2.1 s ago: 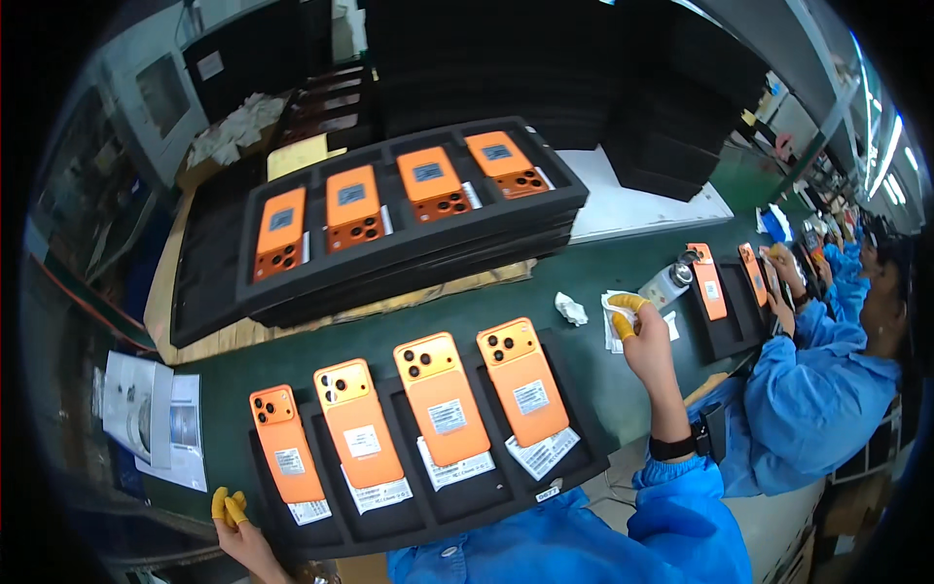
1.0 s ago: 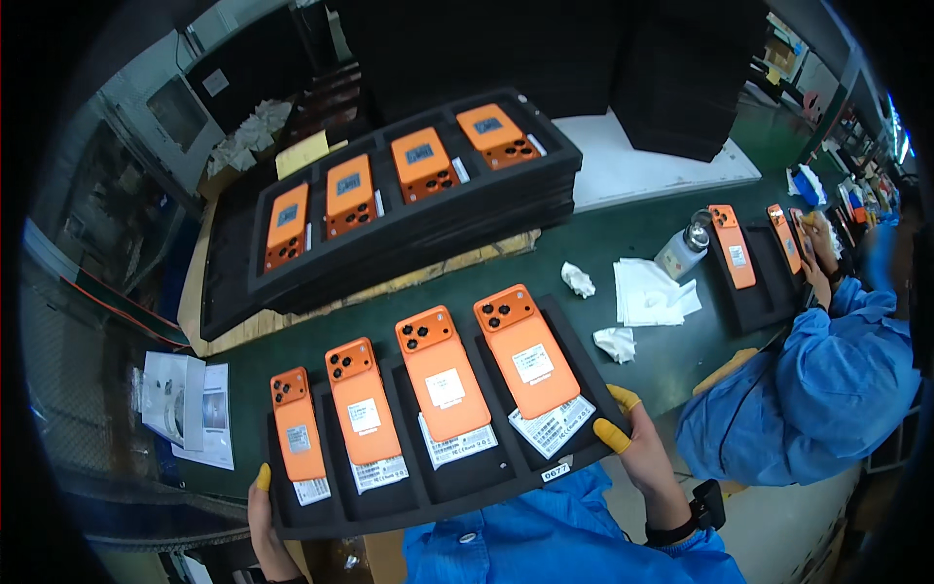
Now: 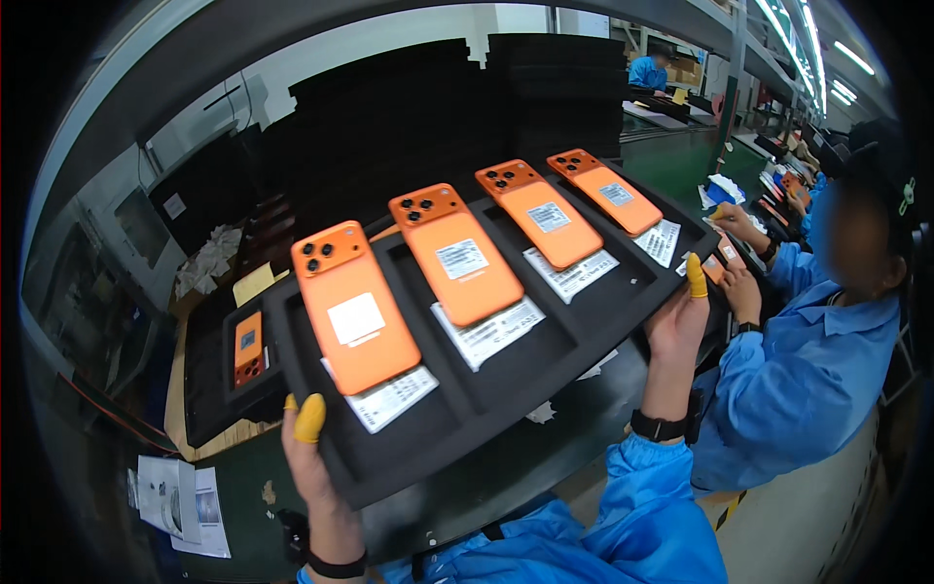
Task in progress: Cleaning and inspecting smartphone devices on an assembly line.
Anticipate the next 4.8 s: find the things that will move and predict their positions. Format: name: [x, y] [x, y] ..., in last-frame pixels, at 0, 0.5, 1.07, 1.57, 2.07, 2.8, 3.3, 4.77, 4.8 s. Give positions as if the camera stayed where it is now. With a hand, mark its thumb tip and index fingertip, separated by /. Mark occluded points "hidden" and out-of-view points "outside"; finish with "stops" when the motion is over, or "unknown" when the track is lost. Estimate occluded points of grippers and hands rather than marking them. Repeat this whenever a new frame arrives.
black foam tray loaded with four orange phones: [489, 314] [554, 281] [588, 286] [659, 273] [589, 226] [589, 226] [589, 226] hidden hidden
black foam tray: [270, 343] [270, 343] [270, 343] [270, 343] [270, 343] [331, 452] [307, 422] [371, 479] [371, 479]
orange smartphone: [248, 347] [248, 347] [248, 347] [248, 347] [248, 347] [284, 522] [385, 548] [421, 437] [421, 437]
orange smartphone: [291, 323] [291, 323] [291, 323] [291, 323] [291, 323] [334, 478] [340, 452] [371, 464] [371, 464]
orange smartphone: [341, 292] [341, 292] [341, 292] [341, 292] [341, 292] [381, 422] [292, 363] [318, 491] [318, 491]
orange smartphone: [392, 259] [392, 259] [392, 259] [392, 259] [392, 259] [422, 359] [254, 297] [279, 515] [279, 515]
left hand: [311, 401]/[311, 374] [407, 367]/[405, 349] [494, 356]/[466, 332] [613, 309]/[611, 299] [229, 390]/[215, 384] [288, 553]/[287, 531] [295, 540]/[283, 514] [282, 535]/[312, 494] [286, 532]/[317, 491]
right hand: [695, 263]/[678, 242] [721, 265]/[701, 250] [697, 291]/[697, 275] [698, 373]/[677, 340] [463, 262]/[481, 240] [519, 364]/[503, 350] [343, 311]/[339, 314] [428, 485]/[402, 475] [421, 494]/[398, 479]

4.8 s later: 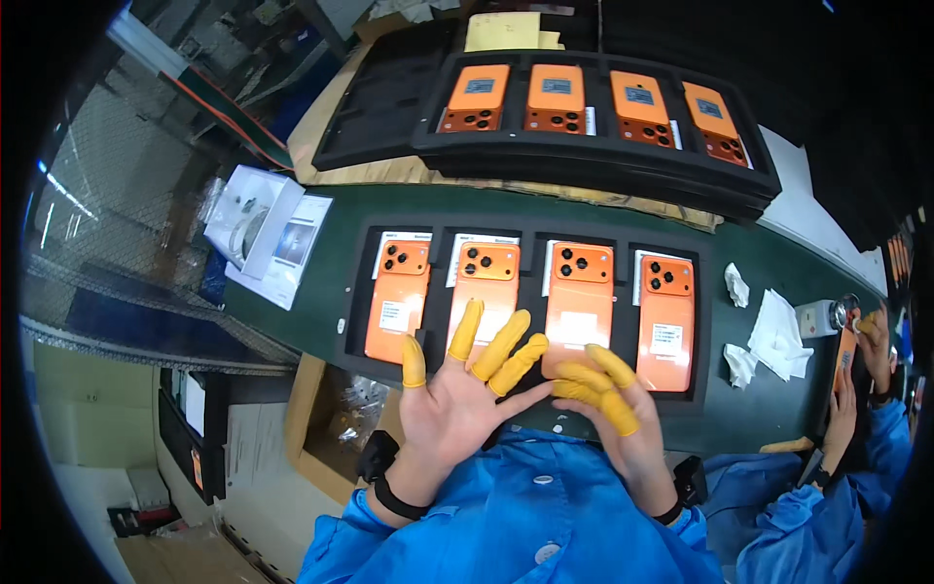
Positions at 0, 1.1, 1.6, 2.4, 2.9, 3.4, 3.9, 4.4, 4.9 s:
orange smartphone: [665, 323] [666, 311] [699, 324] [604, 306] [606, 311] [603, 314] [612, 328] [584, 386] [600, 401]
orange smartphone: [579, 310] [577, 303] [569, 310] [578, 305] [588, 317] [589, 313] [594, 323] [567, 385] [585, 398]
left hand: [405, 339]/[483, 301] [605, 329]/[590, 263] [579, 344]/[534, 246] [589, 336]/[565, 235] [598, 350]/[560, 245] [599, 353]/[554, 244] [585, 419]/[554, 256] [571, 415]/[579, 310] [567, 403]/[601, 415]
right hand: [621, 387]/[595, 344] [636, 334]/[668, 306] [707, 342]/[722, 311] [569, 377]/[604, 299] [563, 415]/[607, 308] [564, 418]/[604, 315] [573, 407]/[618, 282] [567, 386]/[593, 301] [599, 376]/[583, 362]

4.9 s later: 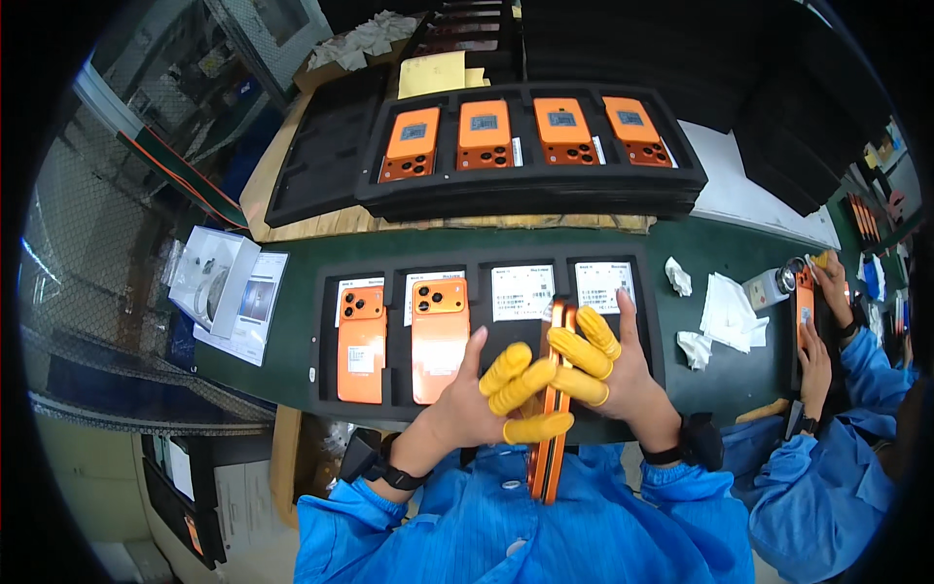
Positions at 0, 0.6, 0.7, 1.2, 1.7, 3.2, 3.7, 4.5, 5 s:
orange smartphone: [560, 406] [538, 418] [486, 386] [481, 315] [487, 319] [475, 307] [462, 318] [548, 322] [577, 292]
orange smartphone: [546, 406] [517, 418] [466, 407] [486, 342] [490, 337] [486, 335] [481, 345] [531, 322] [502, 279]
crumpled white wipe: [677, 276] [677, 276] [677, 276] [677, 276] [677, 276] [541, 328] [619, 273] [682, 260] [682, 260]
left hand: [533, 415]/[565, 418] [531, 417]/[547, 398] [541, 420]/[500, 314] [411, 310]/[475, 289] [418, 311]/[487, 295] [429, 319]/[466, 279] [396, 324]/[451, 281] [554, 372]/[509, 283] [477, 255]/[487, 262]
right hand: [557, 384]/[539, 375] [541, 403]/[569, 345] [539, 408]/[579, 328] [498, 357]/[512, 301] [503, 350]/[514, 302] [544, 363]/[552, 324] [624, 315]/[628, 302] [550, 385]/[557, 318] [595, 313]/[602, 275]

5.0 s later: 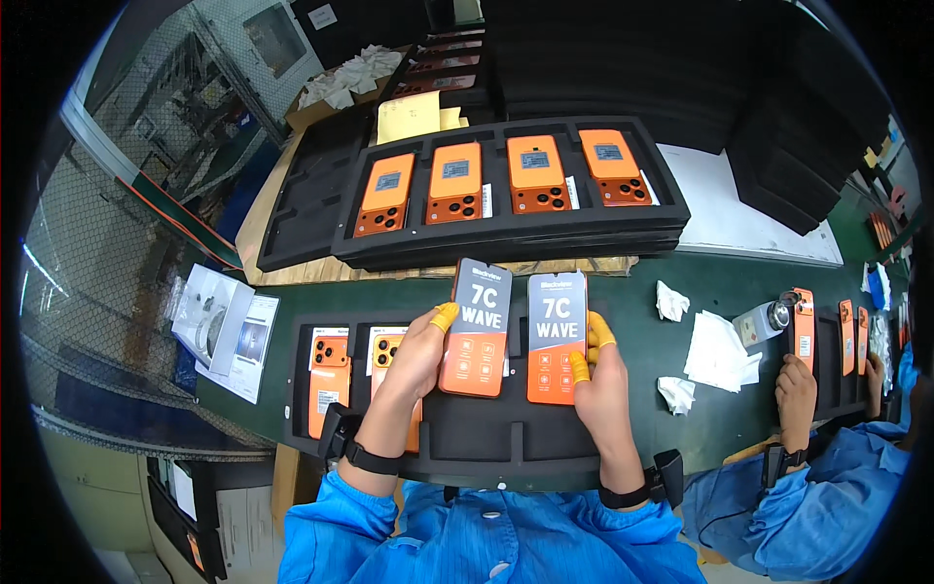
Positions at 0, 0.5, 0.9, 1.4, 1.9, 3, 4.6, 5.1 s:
orange smartphone: [556, 337] [562, 338] [591, 322] stops
orange smartphone: [476, 328] [496, 332] stops
orange smartphone: [391, 383] [391, 383] [391, 383] [421, 370] [431, 381] [369, 395] [387, 387] [446, 447]
orange smartphone: [328, 385] [328, 385] [356, 394] [349, 394] [326, 391] [366, 405] [396, 381] [438, 442]
left hand: [452, 304]/[466, 307] [389, 327]/[372, 309] [376, 409]/[339, 377] [365, 399]/[335, 365] [320, 447]/[289, 392] [338, 405]/[351, 375] [457, 446]/[388, 329] [460, 471]/[425, 379]
right hand: [573, 358]/[581, 319] [604, 377]/[607, 343] [602, 340]/[611, 315] [413, 396]/[406, 355] [407, 391]/[441, 356] [386, 429]/[408, 361] [444, 467]/[461, 355] [461, 462]/[448, 364]

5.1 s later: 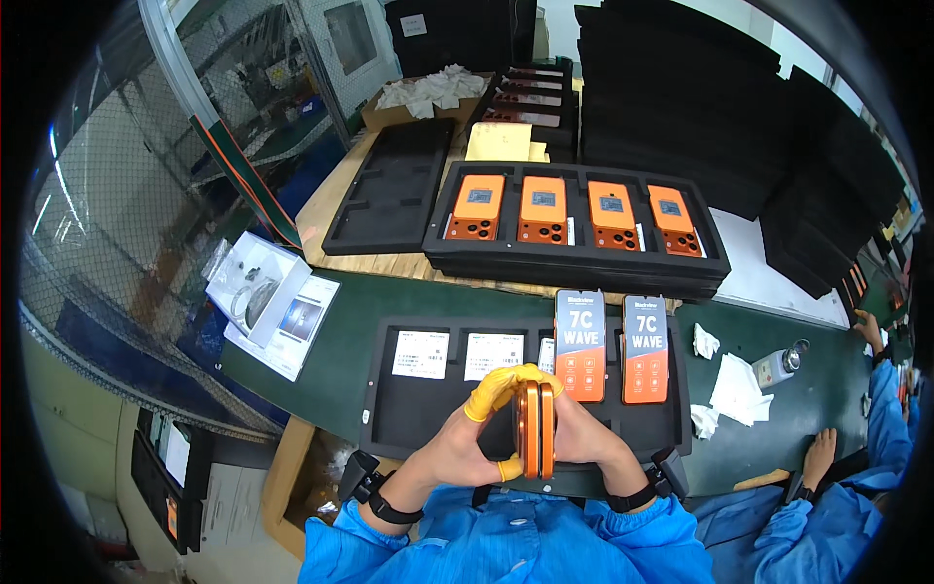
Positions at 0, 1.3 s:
orange smartphone: [547, 429] [543, 463]
orange smartphone: [530, 429] [530, 461]
left hand: [526, 466]/[520, 373] [525, 480]/[548, 469]
right hand: [518, 462]/[520, 370] [535, 437]/[550, 397]

